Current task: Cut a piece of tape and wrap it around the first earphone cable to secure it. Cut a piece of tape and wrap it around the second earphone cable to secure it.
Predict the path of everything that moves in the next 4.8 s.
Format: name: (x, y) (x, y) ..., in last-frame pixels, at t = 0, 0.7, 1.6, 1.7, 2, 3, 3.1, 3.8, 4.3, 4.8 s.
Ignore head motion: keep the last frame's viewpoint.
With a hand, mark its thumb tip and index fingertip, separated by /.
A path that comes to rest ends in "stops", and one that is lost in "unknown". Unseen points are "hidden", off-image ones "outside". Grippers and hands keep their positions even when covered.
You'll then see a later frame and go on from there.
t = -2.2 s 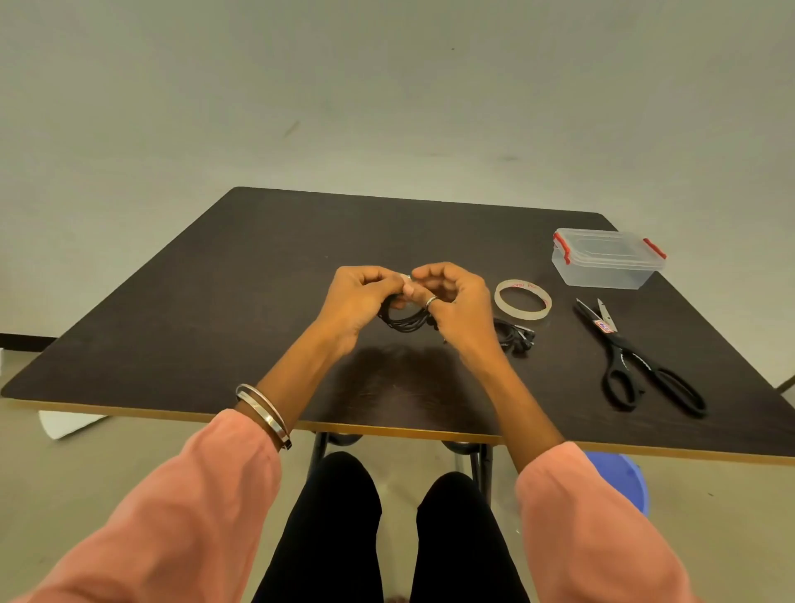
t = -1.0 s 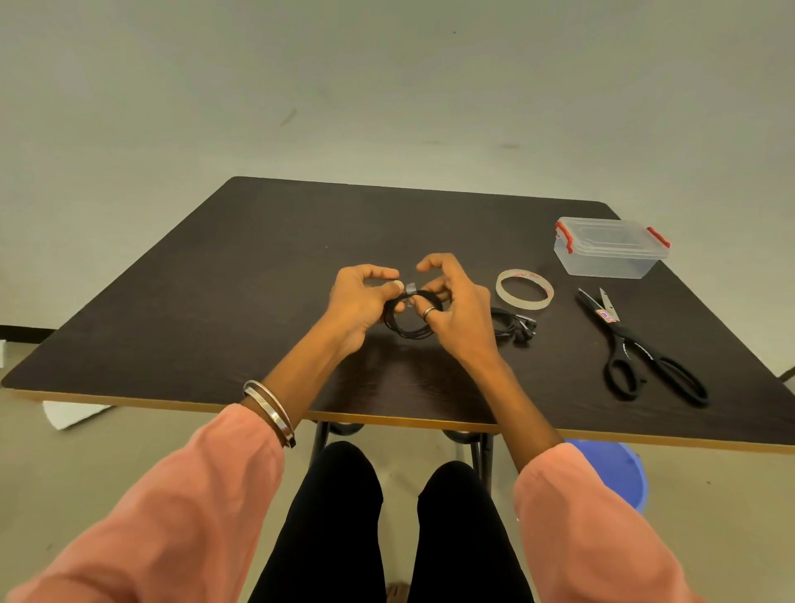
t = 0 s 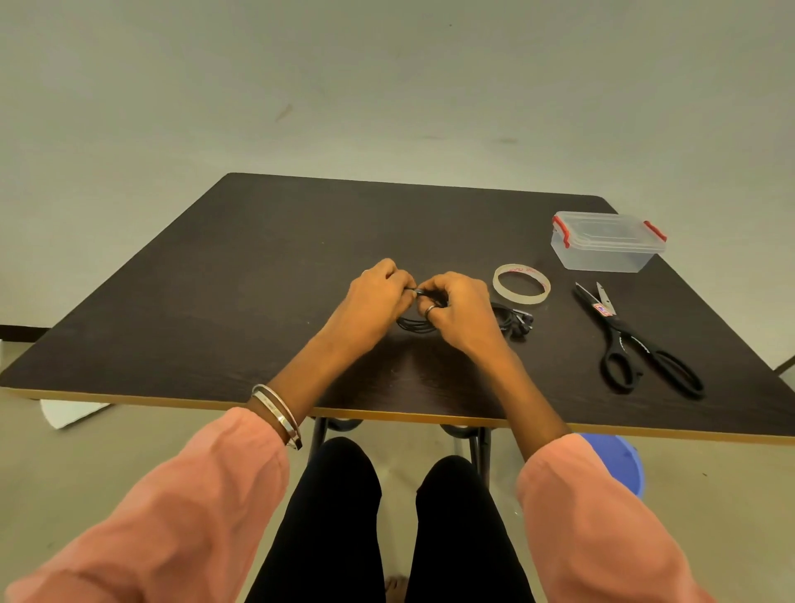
coiled black earphones: (419, 312) (418, 315) (422, 312) (421, 314) (421, 316) (379, 313) (374, 318) (357, 323) stops
left hand: (411, 285)/(411, 275) (417, 292)/(427, 302) (416, 293)/(421, 292) (416, 291)/(420, 300) (409, 295)/(414, 306) (370, 283)/(370, 296) (362, 290)/(361, 298) (439, 271)/(445, 267) (500, 290)/(505, 282) (500, 274)/(499, 275)
right hand: (417, 297)/(413, 291) (434, 297)/(436, 294) (430, 288)/(431, 257) (431, 290)/(429, 253) (447, 311)/(419, 263) (398, 304)/(400, 288) (395, 308)/(395, 297) (557, 276)/(532, 267) (537, 299)/(529, 292) (518, 272)/(512, 264)

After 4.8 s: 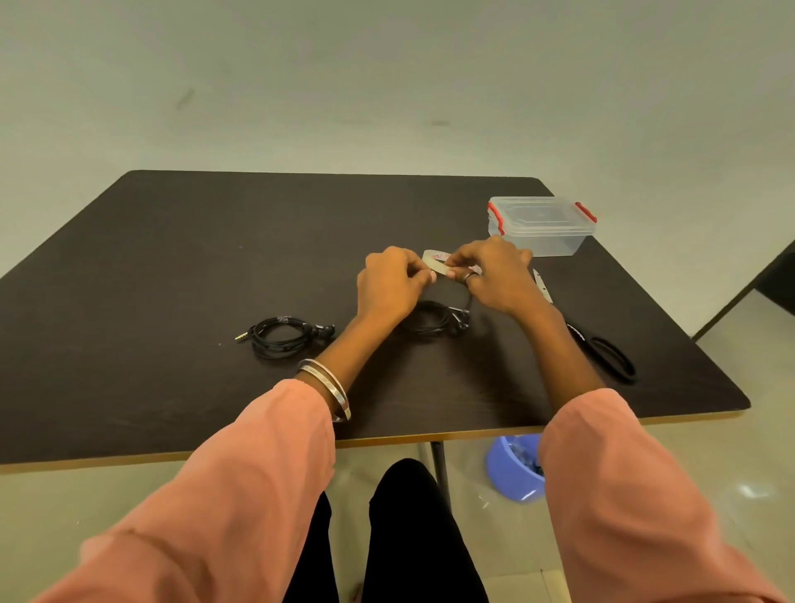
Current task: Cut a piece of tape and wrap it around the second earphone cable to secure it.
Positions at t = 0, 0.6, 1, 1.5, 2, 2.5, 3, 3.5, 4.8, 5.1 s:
roll of clear tape: (450, 264) (445, 270) (451, 274) (473, 269) (480, 279) (475, 286) stops
black-handled scissors: (581, 338) (581, 338) (581, 338) (581, 338) (581, 338) (567, 340) (569, 327) (527, 314) (480, 290) (486, 283)
small piece of clear tape: hidden hidden hidden (422, 275) (415, 278) (423, 278) (421, 279) hidden (410, 285) (406, 280)
left hand: (431, 271)/(430, 272) (443, 275)/(430, 263) (422, 270)/(424, 271) (398, 276)/(415, 286) (394, 276)/(406, 277) (407, 272)/(410, 278) (404, 272)/(412, 279) (401, 276)/(411, 276) (398, 279)/(408, 279) (389, 278)/(398, 277)
right hand: (451, 267)/(445, 258) (444, 271)/(443, 263) (449, 273)/(446, 266) (498, 279)/(486, 273) (498, 298)/(491, 271) (542, 341)/(581, 333) (548, 333)/(593, 303) (528, 352)/(538, 275) (519, 287)/(506, 249) (501, 318)/(517, 247)

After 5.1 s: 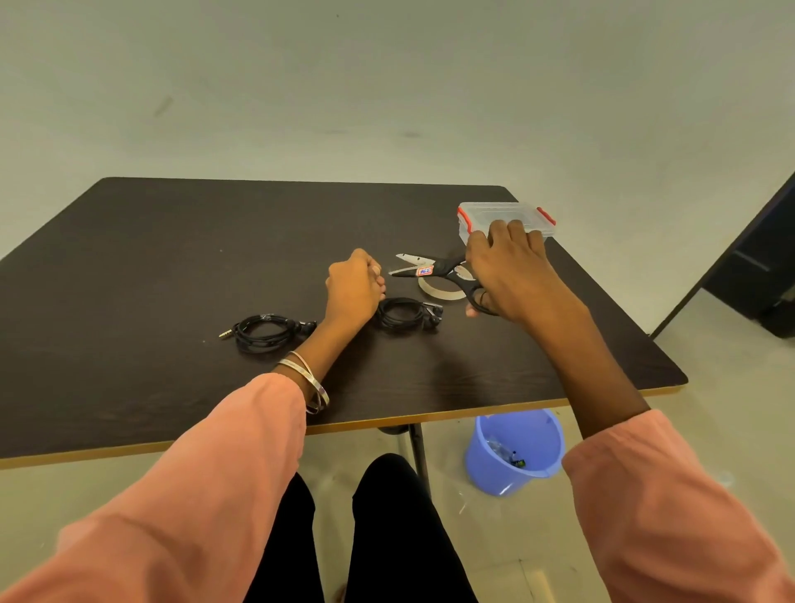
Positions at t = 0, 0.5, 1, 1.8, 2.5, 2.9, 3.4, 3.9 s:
coiled black earphones: (406, 315) (406, 315) (406, 315) (406, 315) (407, 313) (401, 308) (392, 307) (388, 310)
black-handled scissors: (455, 274) (512, 295) (514, 319) (522, 321) stops
small piece of clear tape: (383, 278) (376, 269) (375, 263) (377, 267) (427, 254) (406, 281) (391, 289) (388, 289)
left hand: (368, 276)/(376, 275) (360, 275)/(371, 271) (359, 267)/(373, 260) (369, 271)/(386, 260) (392, 289)/(383, 286) (384, 290)/(383, 296) (382, 289)/(390, 293) (380, 287)/(392, 291)
right hand: (471, 309)/(482, 244) (490, 317)/(531, 296) (509, 340)/(543, 318) (375, 265)/(375, 272) (428, 252)/(422, 258) (412, 276)/(405, 276) (400, 288)/(393, 282) (396, 307)/(390, 293)

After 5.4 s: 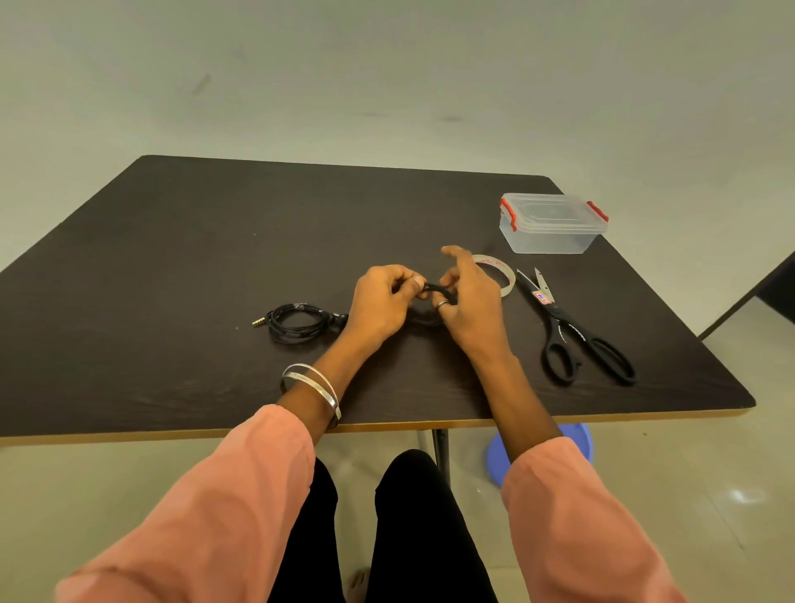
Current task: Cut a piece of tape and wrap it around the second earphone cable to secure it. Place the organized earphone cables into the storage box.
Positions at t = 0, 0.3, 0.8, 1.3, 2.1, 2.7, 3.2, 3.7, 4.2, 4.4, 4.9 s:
coiled black earphones: (424, 305) (423, 305) (422, 301) (428, 304) (425, 309) (428, 304) (424, 307) (438, 313) (442, 325) stops
left hand: (417, 279)/(426, 285) (412, 278)/(424, 277) (410, 272)/(419, 273) (415, 276)/(427, 276) (419, 281)/(424, 287) (415, 277)/(423, 279) (420, 275)/(425, 294) (427, 283)/(431, 277) (411, 233)/(415, 258) (455, 216)/(463, 222) (521, 201)/(497, 213)
right hand: (438, 297)/(443, 247) (445, 269)/(466, 243) (423, 297)/(433, 266) (442, 273)/(444, 261) (436, 297)/(428, 255) (432, 287)/(432, 267) (438, 292)/(443, 291) (451, 300)/(450, 289) (475, 270)/(482, 288) (536, 227)/(535, 244) (593, 214)/(613, 220)

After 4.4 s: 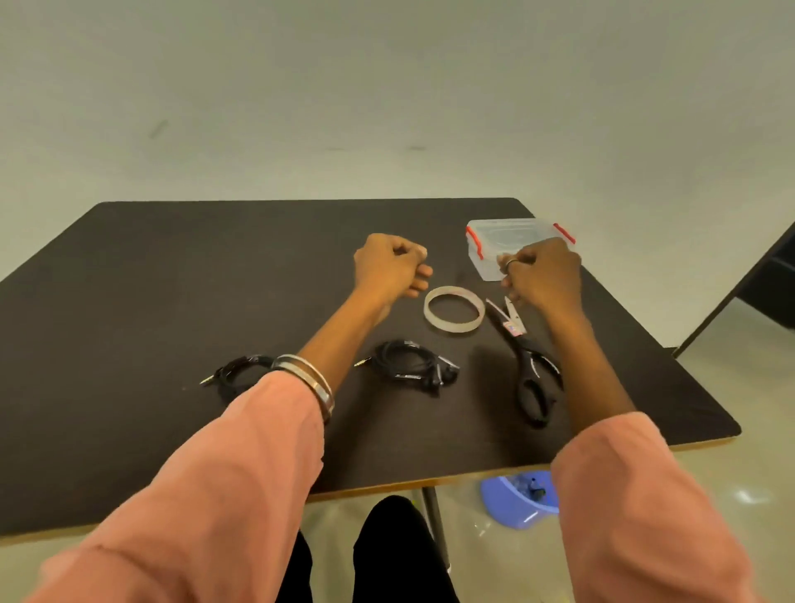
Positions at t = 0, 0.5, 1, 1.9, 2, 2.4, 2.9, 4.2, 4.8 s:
coiled black earphones: (241, 374) (241, 374) (241, 374) (241, 374) (241, 374) (241, 374) (241, 374) (241, 374) (258, 382)
coiled black earphones: (411, 364) (411, 364) (411, 364) (411, 364) (411, 364) (411, 364) (411, 364) (411, 364) (384, 345)
clear plastic box with red latches: (509, 255) (521, 253) (476, 237) (306, 297) (307, 298) (295, 299) (274, 310) (278, 302) (278, 302)
clear plastic lid: (518, 235) (523, 233) (478, 213) (304, 271) (305, 273) (293, 273) (263, 272) (364, 283) (364, 283)
left hand: (417, 249)/(425, 256) (487, 227)/(465, 240) (424, 199)/(428, 221) (240, 272)/(247, 287) (236, 284)/(244, 294) (267, 299)/(230, 239) (258, 328)/(200, 255) (225, 287)/(223, 275) (251, 356)/(250, 356)
right hand: (500, 256)/(502, 273) (560, 237)/(582, 240) (537, 206)/(532, 229) (380, 273)/(371, 281) (380, 283)/(374, 293) (326, 308)/(330, 268) (321, 280)/(313, 268) (393, 334)/(396, 323) (382, 328)/(380, 322)

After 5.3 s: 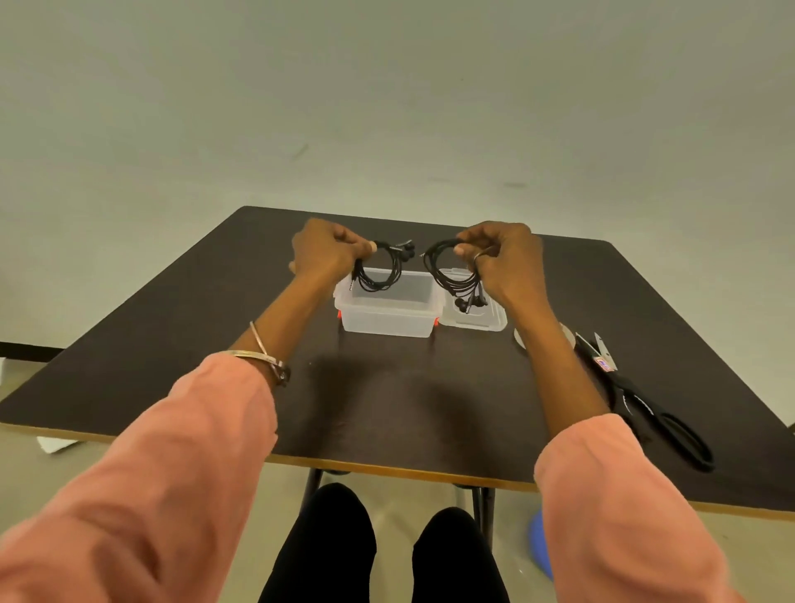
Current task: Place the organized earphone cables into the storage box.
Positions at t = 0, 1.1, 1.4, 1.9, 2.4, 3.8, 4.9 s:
coiled black earphones: (380, 265) (369, 295) (369, 295) (369, 295) hidden hidden hidden
coiled black earphones: (455, 270) (399, 298) (396, 294) (408, 300) (408, 300) hidden hidden
clear plastic lid: (475, 306) (475, 306) (475, 306) (475, 306) (472, 293) (386, 263) (389, 281)
left hand: (378, 243)/(373, 246) (346, 271)/(350, 259) (347, 269)/(352, 260) (351, 258)/(356, 258) (447, 254)/(436, 274) (343, 251)/(346, 264) (344, 270)/(339, 289)
right hand: (460, 246)/(458, 237) (394, 283)/(389, 278) (398, 282)/(408, 275) (432, 265)/(424, 267) (491, 293)/(501, 296) (431, 270)/(437, 271) (432, 281)/(439, 295)

